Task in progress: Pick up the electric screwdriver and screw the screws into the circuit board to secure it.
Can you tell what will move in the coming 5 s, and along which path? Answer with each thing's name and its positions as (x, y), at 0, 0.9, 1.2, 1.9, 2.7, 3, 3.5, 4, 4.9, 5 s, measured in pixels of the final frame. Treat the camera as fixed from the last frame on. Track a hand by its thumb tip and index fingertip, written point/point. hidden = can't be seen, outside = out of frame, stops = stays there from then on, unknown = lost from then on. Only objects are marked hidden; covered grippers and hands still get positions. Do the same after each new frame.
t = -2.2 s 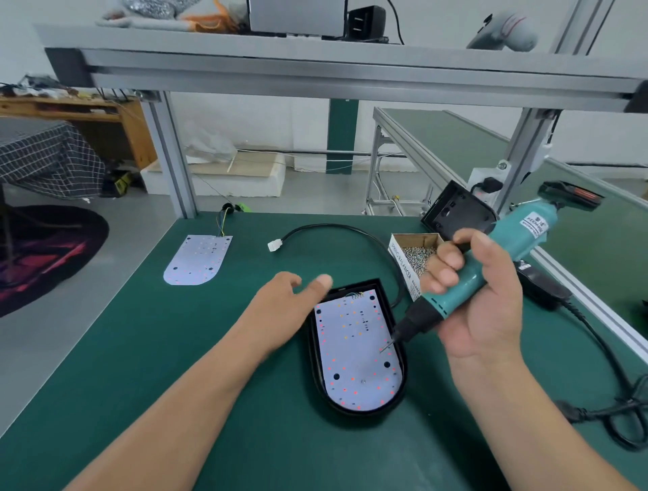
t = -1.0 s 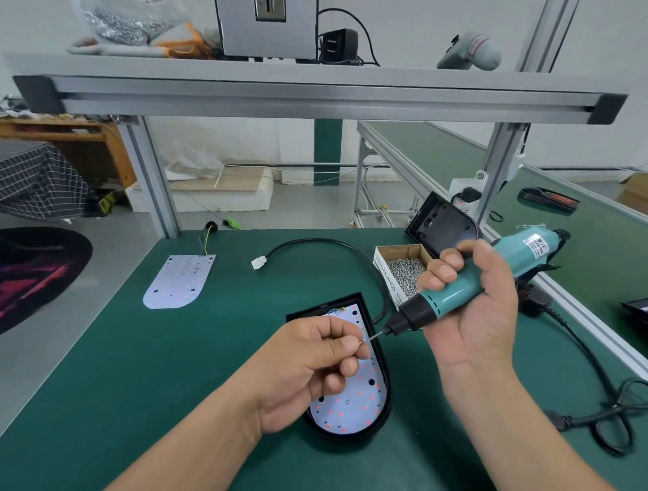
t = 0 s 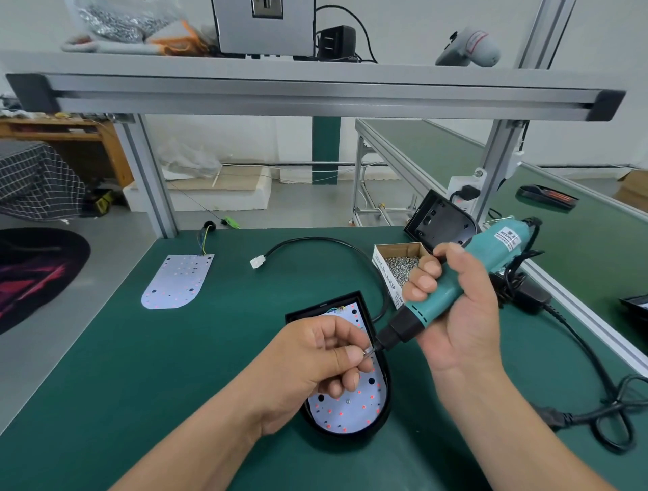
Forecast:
teal electric screwdriver: (461, 278) (466, 277) (459, 280) (456, 283) (464, 281) (470, 276) (453, 263) (445, 260) (408, 249) (411, 249)
black casing with circuit board: (354, 393) (354, 393) (354, 393) (354, 393) (342, 367) (356, 373) stops
small silver screw: (367, 352) (364, 351) (361, 347) (360, 338) (367, 327) (369, 321) (365, 326) (365, 329) hidden hidden
left hand: (359, 355)/(364, 348) (356, 354)/(368, 349) (350, 349)/(362, 345) (346, 338)/(362, 333) (328, 313)/(307, 323) (336, 326)/(297, 327) (334, 327)/(297, 318) stops
right hand: (442, 248)/(440, 256) (449, 248)/(449, 254) (447, 243)/(442, 256) (453, 243)/(443, 260) (465, 242)/(457, 258) (463, 240)/(456, 255) (435, 238)/(437, 254) (419, 238)/(424, 250) (367, 253)/(377, 257) (369, 255)/(376, 254)

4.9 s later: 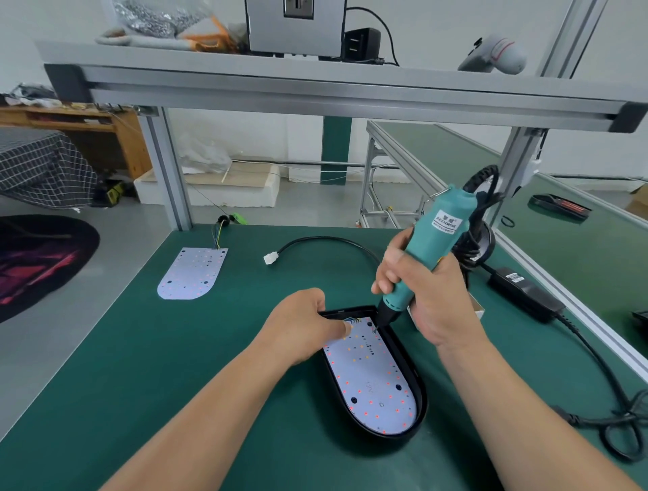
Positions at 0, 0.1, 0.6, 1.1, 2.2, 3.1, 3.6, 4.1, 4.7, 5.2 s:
teal electric screwdriver: (427, 251) (430, 251) (444, 259) (449, 242) (450, 274) (460, 260) (455, 262) (458, 260) (445, 265) (447, 267)
small silver screw: hidden hidden hidden hidden (290, 285) (339, 306) (345, 312) stops
left hand: (347, 325)/(316, 316) (346, 325)/(314, 316) (348, 324)/(311, 316) (348, 325)/(310, 318) (286, 280)/(301, 280) (334, 312)/(341, 305) (343, 321)/(349, 312) (341, 320)/(347, 311) (334, 317)/(342, 310) (313, 291)/(322, 300)
right hand: (385, 253)/(395, 257) (388, 255)/(395, 254) (393, 273)/(394, 254) (406, 236)/(413, 238) (433, 244)/(431, 252) (450, 226)/(450, 234) (441, 230)/(442, 236) (437, 231)/(445, 237) (436, 231)/(431, 244) (441, 232)/(434, 246)

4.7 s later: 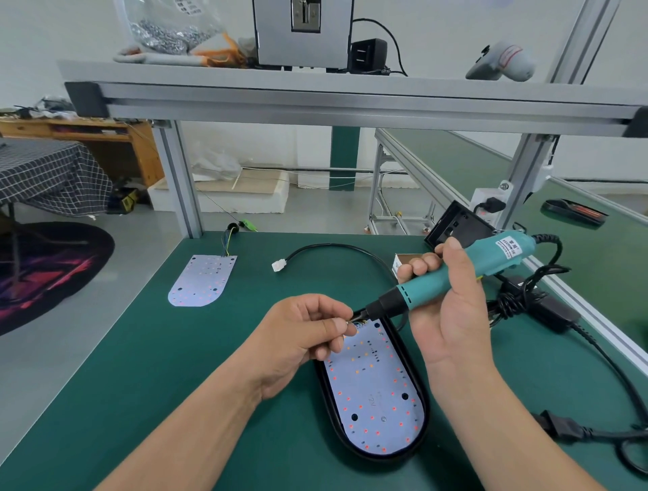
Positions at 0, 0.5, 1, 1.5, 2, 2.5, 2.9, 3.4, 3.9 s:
teal electric screwdriver: (454, 274) (456, 277) (443, 278) (421, 280) (405, 278) (371, 271) (391, 272) (500, 308) (535, 341)
black casing with circuit board: (373, 385) (373, 385) (372, 386) (375, 395) (377, 397) (376, 398) (375, 396) (374, 386) (369, 380)
small silver screw: (349, 323) (348, 323) (346, 333) (334, 353) (327, 360) hidden hidden hidden hidden
left hand: (342, 327)/(349, 320) (320, 300)/(329, 309) (329, 343)/(296, 347) (330, 348)/(305, 342) (332, 348)/(311, 339) (328, 351)/(309, 343) (330, 349)/(307, 341) (329, 337)/(314, 345) (329, 323)/(320, 338)
right hand: (444, 240)/(439, 253) (450, 242)/(443, 255) (425, 248)/(429, 262) (394, 258)/(403, 265) (370, 266)/(379, 272) (330, 275)/(345, 282) (358, 271)/(356, 265) (482, 276)/(484, 279) (508, 306)/(529, 319)

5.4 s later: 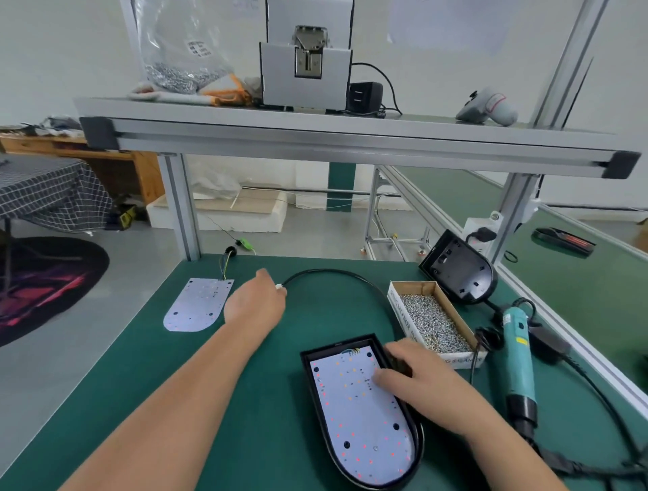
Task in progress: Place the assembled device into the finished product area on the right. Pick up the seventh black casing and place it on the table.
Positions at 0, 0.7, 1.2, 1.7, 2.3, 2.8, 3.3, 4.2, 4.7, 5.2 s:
black casing with circuit board: (361, 411) (360, 404) (379, 400) (389, 394) (519, 334) outside outside outside outside hidden
left hand: (275, 284)/(262, 284) (300, 360)/(304, 359) (349, 397)/(364, 387) (349, 363)/(357, 362) (336, 357)/(348, 354) (323, 377)/(343, 372) (344, 378)/(347, 383) (339, 383)/(351, 383) (359, 381)/(347, 386) (347, 361)/(335, 391)
right hand: (375, 373)/(393, 378) (376, 353)/(374, 358) (372, 344)/(367, 358) (380, 342)/(357, 339) (535, 293)/(507, 282) outside outside outside outside (488, 267)/(494, 272)

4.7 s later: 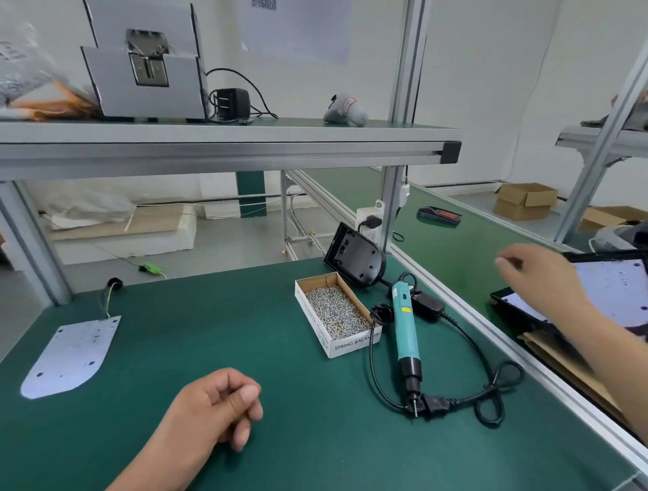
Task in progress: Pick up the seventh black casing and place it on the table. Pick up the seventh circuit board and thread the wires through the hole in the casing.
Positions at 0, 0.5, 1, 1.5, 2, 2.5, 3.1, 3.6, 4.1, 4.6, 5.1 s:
black plastic casing: (355, 254) (352, 254) (343, 234) (276, 389) (273, 407) stops
white LED circuit board with wires: (71, 356) (71, 356) (71, 356) (71, 356) (71, 356) (71, 356) (94, 358) (175, 290) (203, 284) (168, 362) (139, 436)
left hand: (263, 389)/(253, 396) (243, 373)/(238, 407) (239, 372)/(236, 391) (211, 355)/(210, 368) (175, 359)/(187, 354) (155, 374)/(172, 362) (162, 353)/(157, 370) (183, 354)/(174, 373) (164, 378)/(181, 366) (155, 349)/(162, 316) (138, 383)/(157, 368)
right hand: (502, 262)/(498, 264) (374, 250)/(380, 254) (371, 250)/(363, 234) (296, 400)/(287, 362) (278, 315)/(277, 326) (114, 312)/(83, 299) (154, 320)/(140, 319) (213, 297)/(227, 293) (249, 293)/(259, 306) (217, 349)/(226, 343) (196, 362)/(195, 317)

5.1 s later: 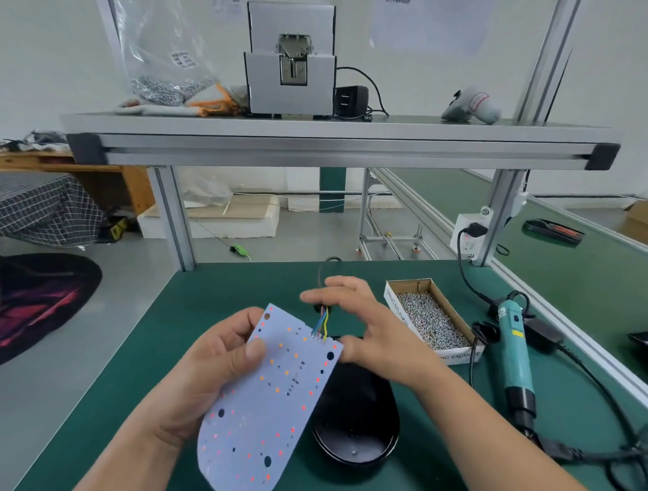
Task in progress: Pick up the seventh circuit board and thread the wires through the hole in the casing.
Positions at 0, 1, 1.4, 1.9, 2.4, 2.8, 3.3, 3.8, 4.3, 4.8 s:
black plastic casing: (356, 407) (356, 407) (356, 407) (356, 407) (356, 407) (356, 407) (356, 407) (373, 397) (385, 392) (387, 391)
white LED circuit board with wires: (268, 400) (268, 350) (264, 362) (283, 407) (273, 380) (282, 367) (301, 369) (319, 371) (341, 384) (351, 386)
left hand: (270, 352)/(277, 342) (252, 313)/(274, 311) (259, 312)/(283, 309) (294, 339)/(316, 335) (275, 327)/(289, 316) (272, 325)/(289, 320) (285, 327)/(304, 321) (301, 326)/(312, 320) (319, 345)/(329, 336) (326, 344)/(333, 336)
right hand: (317, 344)/(309, 302) (353, 333)/(348, 334) (399, 285)/(394, 291) (335, 318)/(335, 301) (348, 320)/(365, 325) (351, 324)/(351, 325) (339, 346)/(349, 343) (342, 342)/(346, 333) (350, 327)/(364, 326) (358, 325)/(365, 332)

